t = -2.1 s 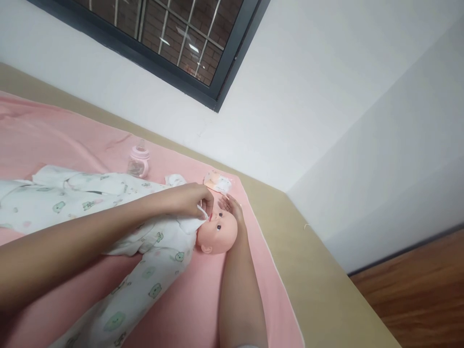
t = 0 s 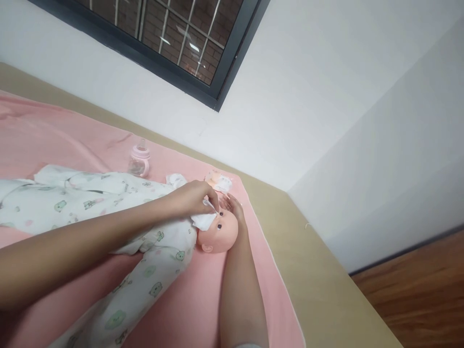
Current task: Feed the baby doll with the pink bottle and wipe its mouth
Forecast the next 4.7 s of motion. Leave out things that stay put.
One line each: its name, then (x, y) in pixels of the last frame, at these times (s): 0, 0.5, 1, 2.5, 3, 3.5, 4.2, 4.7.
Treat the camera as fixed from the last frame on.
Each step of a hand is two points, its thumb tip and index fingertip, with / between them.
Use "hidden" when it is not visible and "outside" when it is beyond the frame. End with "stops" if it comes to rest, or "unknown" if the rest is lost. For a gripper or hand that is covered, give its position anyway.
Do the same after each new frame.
small white wipe: (205, 218) (203, 214) (201, 191) (219, 200) (219, 200) (219, 200) (219, 200) hidden
pink baby bottle: (138, 159) (138, 159) (138, 159) (140, 159) hidden hidden (196, 174) (198, 172)
clear bottle cap: hidden hidden hidden (240, 202) (239, 205) (240, 203) (223, 155) (214, 156)
left hand: (213, 211)/(217, 213) (211, 206)/(215, 208) (202, 182)/(211, 178) (142, 159)/(143, 141) unknown
right hand: (231, 196)/(228, 195) (231, 196)/(227, 196) (220, 184)/(213, 186) (240, 205)/(245, 197) (236, 207)/(247, 200) (238, 200)/(248, 197) (214, 165)/(227, 140) (197, 173)/(222, 137)

